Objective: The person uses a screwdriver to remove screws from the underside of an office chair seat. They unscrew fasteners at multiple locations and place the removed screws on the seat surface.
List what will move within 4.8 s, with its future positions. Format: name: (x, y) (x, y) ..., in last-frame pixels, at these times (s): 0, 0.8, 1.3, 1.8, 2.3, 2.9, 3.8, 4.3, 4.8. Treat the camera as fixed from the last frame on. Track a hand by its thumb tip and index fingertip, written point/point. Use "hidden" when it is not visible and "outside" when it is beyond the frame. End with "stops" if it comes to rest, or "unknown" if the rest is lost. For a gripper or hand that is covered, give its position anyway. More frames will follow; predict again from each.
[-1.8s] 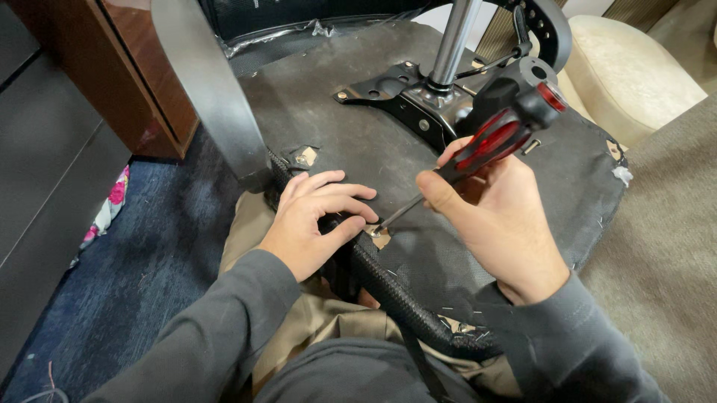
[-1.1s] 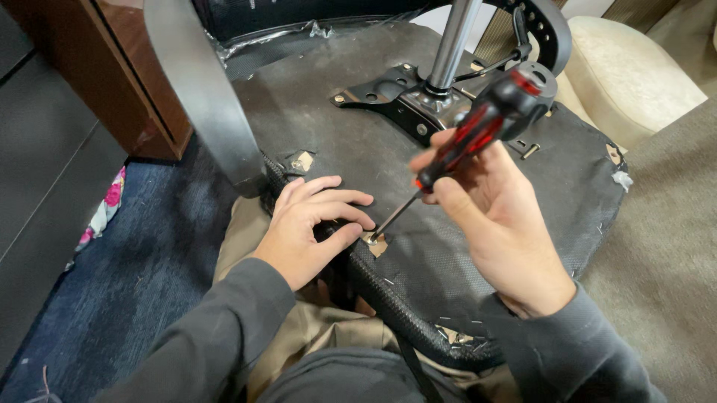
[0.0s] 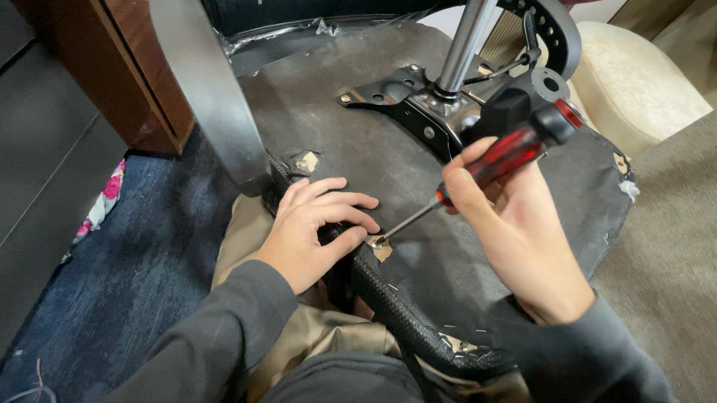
red and black screwdriver: (493, 165) (493, 165) (498, 174) (496, 171) (505, 175) (499, 172) (473, 155) (498, 169) (498, 163)
right hand: (446, 178)/(457, 167) (457, 179)/(471, 129) (464, 182)/(484, 143) (457, 185)/(481, 152) (475, 184)/(496, 152) (463, 196)/(487, 156) (449, 201)/(454, 160) (472, 179)/(489, 149) (465, 180)/(470, 139)

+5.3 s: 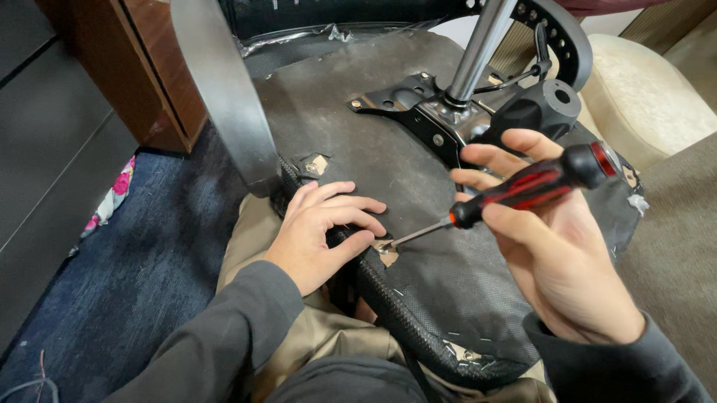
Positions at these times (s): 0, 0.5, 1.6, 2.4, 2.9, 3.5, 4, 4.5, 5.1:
red and black screwdriver: (518, 193) (507, 185) (508, 169) (502, 176) (504, 173) (495, 168) (497, 173) (506, 179) (502, 174)
right hand: (481, 202)/(501, 139) (471, 199)/(483, 166) (479, 199)/(495, 156) (449, 197)/(483, 165) (465, 185)/(486, 162) (464, 201)/(478, 149) (462, 201)/(481, 157) (458, 197)/(481, 163) (461, 198)/(476, 167)

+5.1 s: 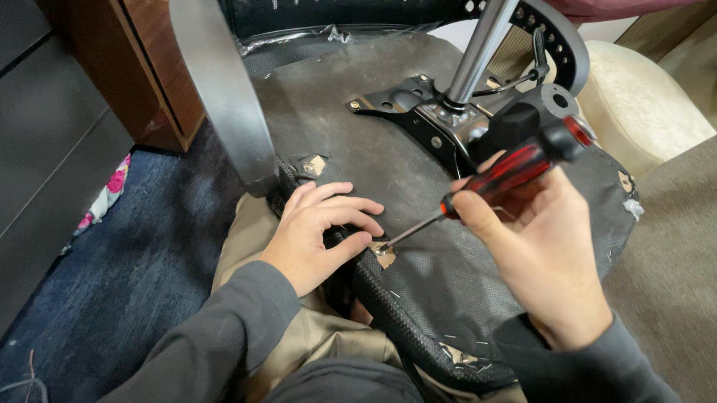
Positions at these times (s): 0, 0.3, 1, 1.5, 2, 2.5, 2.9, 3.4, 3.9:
red and black screwdriver: (502, 176) (489, 169) (484, 177) (496, 196) (493, 172) (489, 169) (482, 162) stops
right hand: (461, 200)/(476, 169) (469, 204)/(485, 156) (461, 220)/(467, 161) (451, 223)/(465, 171) (452, 204)/(466, 169) (452, 197)/(466, 160) (452, 196)/(461, 150) (451, 197)/(454, 157) (445, 192)/(451, 152)

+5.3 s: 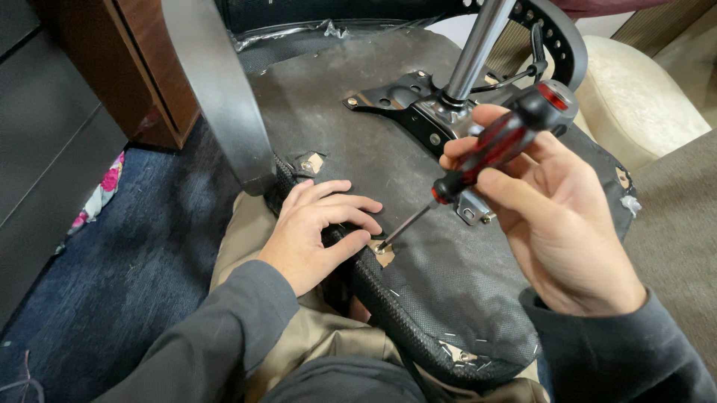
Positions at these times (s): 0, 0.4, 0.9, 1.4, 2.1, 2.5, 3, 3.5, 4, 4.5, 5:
red and black screwdriver: (484, 154) (509, 175) (497, 162) (485, 162) (498, 166) (508, 173) (487, 156) (508, 176) (511, 174) (536, 161) (445, 247)
left hand: (366, 240)/(372, 233) (367, 241)/(373, 234) (366, 241)/(372, 234) (366, 241)/(372, 235) (368, 240)/(373, 235) (367, 239)/(373, 234) (366, 238)/(371, 232) (367, 238)/(372, 231) (368, 237)/(374, 231) (371, 241)/(377, 232) (386, 259)/(378, 243)
right hand: (479, 171)/(477, 121) (486, 180)/(494, 136) (474, 178)/(487, 134) (460, 186)/(462, 140) (473, 171)/(484, 135) (482, 164)/(490, 140) (473, 180)/(478, 130) (467, 193)/(484, 150) (477, 182)/(486, 145) (548, 155)/(562, 123) (441, 275)/(407, 246)

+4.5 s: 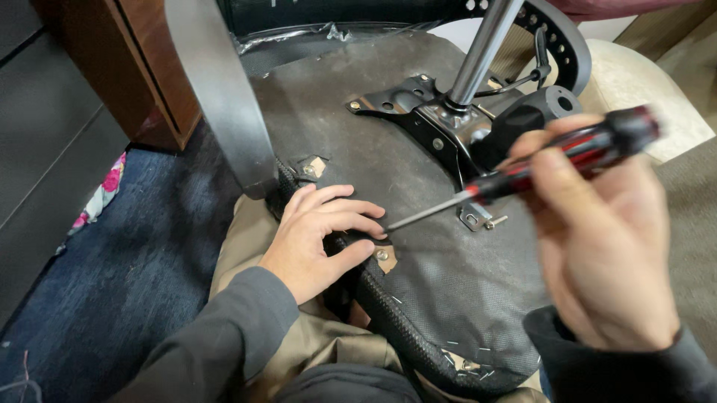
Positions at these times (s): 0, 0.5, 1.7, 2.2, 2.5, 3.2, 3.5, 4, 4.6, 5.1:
red and black screwdriver: (532, 170) (444, 255) (429, 264) (429, 265) (429, 265) (429, 262) (425, 263) (430, 262) (426, 264) (424, 265)
left hand: (370, 249)/(375, 240) (384, 268)/(377, 252) (389, 268)/(385, 251) (383, 266)/(372, 255) (388, 270)/(383, 253) (386, 266)/(385, 248) (382, 269)/(379, 249) (384, 269)/(370, 253) (384, 271)/(376, 253) (388, 273)/(373, 247)
right hand: (544, 164)/(557, 132) (440, 283)/(405, 254) (423, 287)/(402, 250) (422, 288)/(402, 255) (421, 289)/(403, 255) (422, 289)/(397, 254) (420, 287)/(397, 249) (415, 288)/(399, 257) stops

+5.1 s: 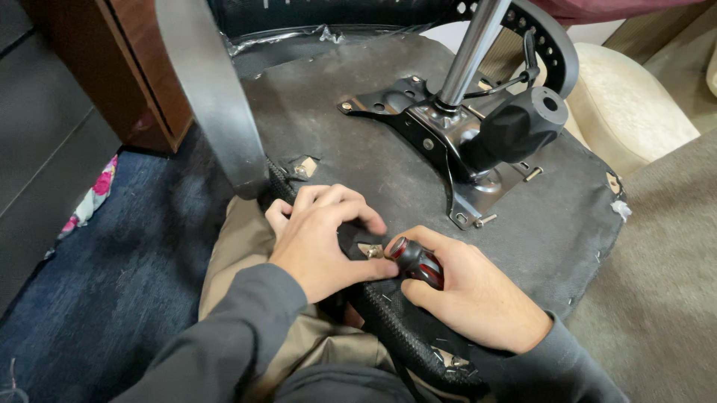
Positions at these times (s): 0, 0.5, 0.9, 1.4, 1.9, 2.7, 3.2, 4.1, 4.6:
red and black screwdriver: (419, 263) (423, 265) (421, 262) (417, 263) (420, 263) (417, 257) (404, 241) (399, 208) (399, 208)
left hand: (383, 271)/(369, 245) (383, 268)/(368, 254) (381, 269)/(363, 253) (379, 270)/(370, 248) (379, 267)/(364, 250) (386, 266)/(364, 253) (370, 266)/(364, 251) (366, 261)/(369, 245) (355, 254)/(372, 219)
right hand: (408, 285)/(391, 255) (412, 288)/(394, 255) (408, 287)/(393, 260) (403, 285)/(392, 258) (404, 285)/(393, 256) (400, 276)/(395, 250) (376, 255)/(387, 240) (380, 249)/(389, 228) (370, 253)/(375, 243)

